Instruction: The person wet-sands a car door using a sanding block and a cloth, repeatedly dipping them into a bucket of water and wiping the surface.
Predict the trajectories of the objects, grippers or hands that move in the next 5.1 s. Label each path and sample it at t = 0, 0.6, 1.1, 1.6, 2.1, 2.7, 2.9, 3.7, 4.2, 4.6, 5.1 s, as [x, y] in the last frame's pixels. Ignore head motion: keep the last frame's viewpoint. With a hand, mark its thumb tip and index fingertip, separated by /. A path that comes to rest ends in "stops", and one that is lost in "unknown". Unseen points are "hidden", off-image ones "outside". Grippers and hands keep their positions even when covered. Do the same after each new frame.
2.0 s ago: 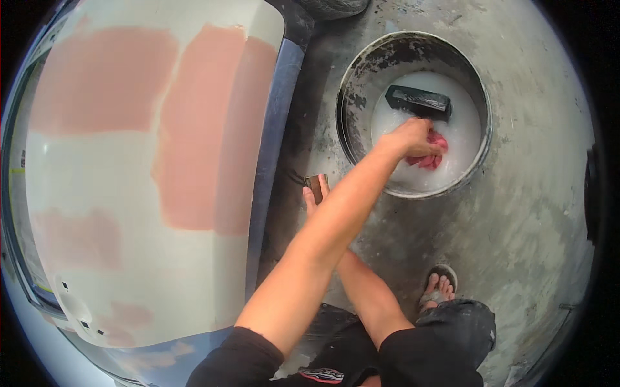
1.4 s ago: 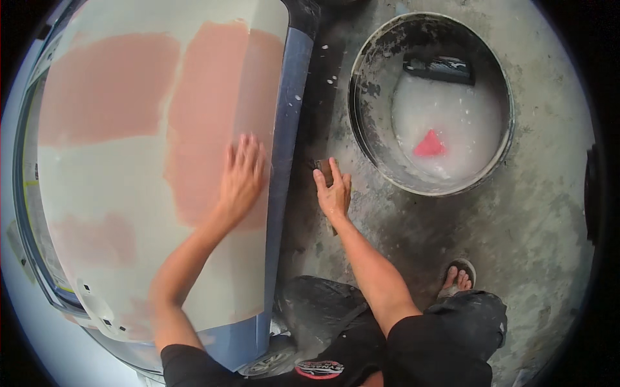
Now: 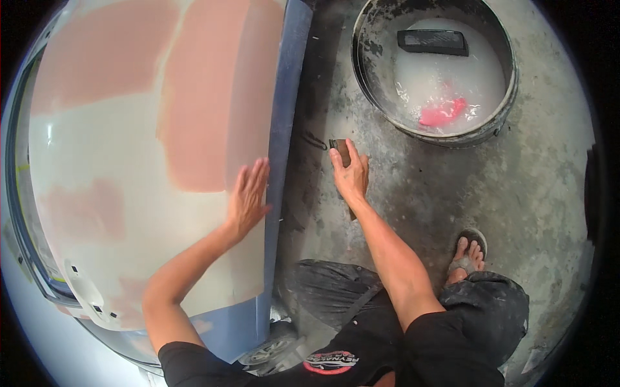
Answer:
pink cloth: [443, 113] [443, 113] [443, 113] [443, 113] hidden hidden hidden hidden hidden [485, 121] [435, 92]
brown sanding block wrapped in sandpaper: [345, 172] [361, 161] [354, 169] [348, 177] [349, 175] [348, 177] [355, 170] [353, 130] [328, 147] [331, 152] [319, 175]
left hand: [270, 205]/[267, 165] [282, 97]/[271, 56] [275, 179]/[267, 137] [267, 238]/[262, 200] [265, 103]/[251, 60] [260, 221]/[243, 182] [266, 243]/[253, 205] [464, 134]/[456, 132] [459, 147]/[453, 148] [474, 134]/[458, 135] [449, 84]/[453, 83]
right hand: [332, 152]/[349, 140] [348, 146]/[366, 132] unknown

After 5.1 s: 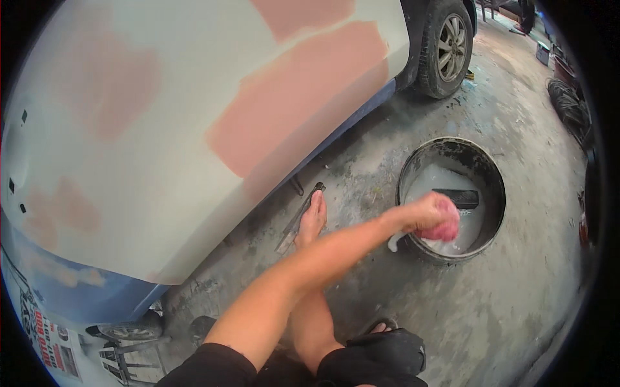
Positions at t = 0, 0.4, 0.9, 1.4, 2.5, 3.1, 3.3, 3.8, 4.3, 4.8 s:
pink cloth: [441, 221] [300, 87] [192, 70] [202, 70] [191, 81] [201, 78] stops
brown sanding block wrapped in sandpaper: [302, 216] [295, 171] [295, 154] [317, 141] [263, 160] [328, 126] [247, 183] [260, 181] [280, 162] [301, 144]
left hand: [452, 222]/[453, 221] [301, 109]/[311, 95] [189, 92]/[203, 88] [195, 83]/[200, 85] [202, 99]/[202, 94] [211, 96]/[206, 92] [204, 96]/[199, 91] [201, 102]/[204, 94] [208, 99]/[204, 91] [204, 98]/[206, 89]
right hand: [319, 193]/[323, 194] [298, 149]/[323, 146] [288, 139]/[321, 134] [306, 130]/[337, 123] [242, 161]/[267, 143] [309, 117]/[339, 109] [238, 164]/[267, 148] [253, 166]/[283, 150] [269, 154]/[302, 140] [285, 142]/[318, 131]

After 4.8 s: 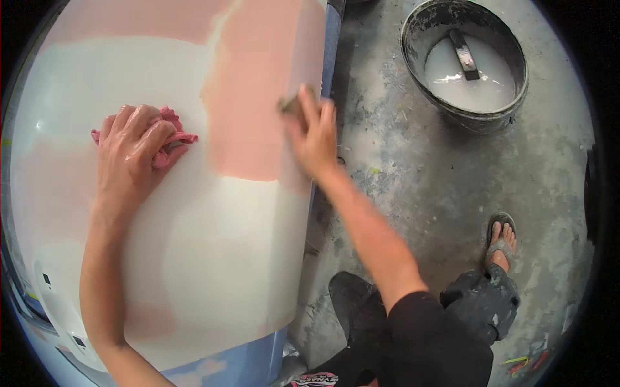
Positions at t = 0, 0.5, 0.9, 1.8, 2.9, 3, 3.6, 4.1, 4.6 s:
brown sanding block wrapped in sandpaper: [298, 118] [297, 99] [287, 143] [291, 187] [324, 115] [310, 122] [294, 190] stops
left hand: [178, 146]/[172, 136] [179, 144]/[173, 132] [180, 142]/[171, 134] [180, 143]/[171, 137] [187, 136]/[177, 131] [176, 140]/[172, 134] stops
right hand: [284, 128]/[303, 95] [281, 117]/[295, 84] [274, 151]/[286, 116] [277, 180]/[290, 147] [311, 108]/[332, 89] [299, 117]/[320, 97] [282, 183]/[298, 153] [278, 190]/[294, 156] [276, 188]/[291, 154]

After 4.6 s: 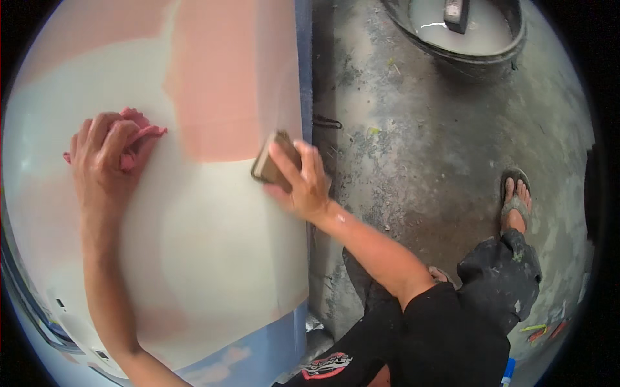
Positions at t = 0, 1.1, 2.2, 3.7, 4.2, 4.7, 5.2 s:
brown sanding block wrapped in sandpaper: [282, 164] [273, 41] [266, 61] [259, 101] [260, 113] [270, 118] [282, 138]
right hand: [264, 162]/[274, 122] [247, 67]/[261, 30] [253, 78]/[265, 43] [244, 116]/[251, 73] [244, 121]/[255, 78] [258, 128]/[268, 91] [269, 142]/[280, 105]

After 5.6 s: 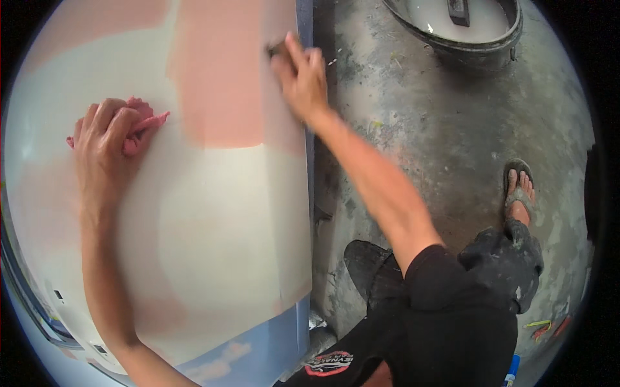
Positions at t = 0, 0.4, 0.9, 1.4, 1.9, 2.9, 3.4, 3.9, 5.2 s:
brown sanding block wrapped in sandpaper: [288, 63] [292, 46] [300, 54] [299, 44] [283, 29] [293, 63] [292, 74] [269, 82] [288, 37]
right hand: [273, 75]/[289, 45] [273, 49]/[288, 20] [283, 51]/[301, 30] [284, 43]/[305, 25] [263, 36]/[280, 9] [276, 65]/[294, 39] [280, 77]/[298, 49] [262, 88]/[278, 52] [266, 36]/[288, 9]

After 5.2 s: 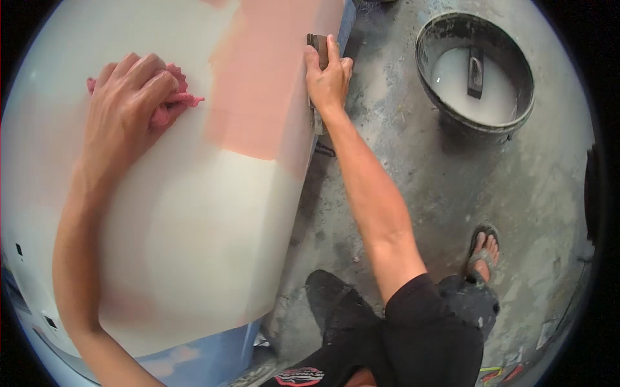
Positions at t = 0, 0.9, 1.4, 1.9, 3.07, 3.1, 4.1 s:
pink cloth: [167, 95] [162, 95] [165, 96] [165, 99] [160, 108] [157, 106] [164, 103]
brown sanding block wrapped in sandpaper: [319, 70] [321, 67] [325, 87] [322, 80] [267, 177] [267, 174] [280, 142]
left hand: [180, 105]/[168, 94] [182, 99]/[166, 90] [177, 101]/[165, 94] [175, 104]/[165, 92] [172, 110]/[159, 103] [169, 110]/[158, 100] [174, 104]/[163, 97]
right hand: [302, 62]/[328, 44] [305, 61]/[329, 43] [311, 77]/[334, 60] [306, 76]/[331, 55] [241, 195]/[254, 159] [243, 180]/[257, 142] [264, 142]/[282, 108]

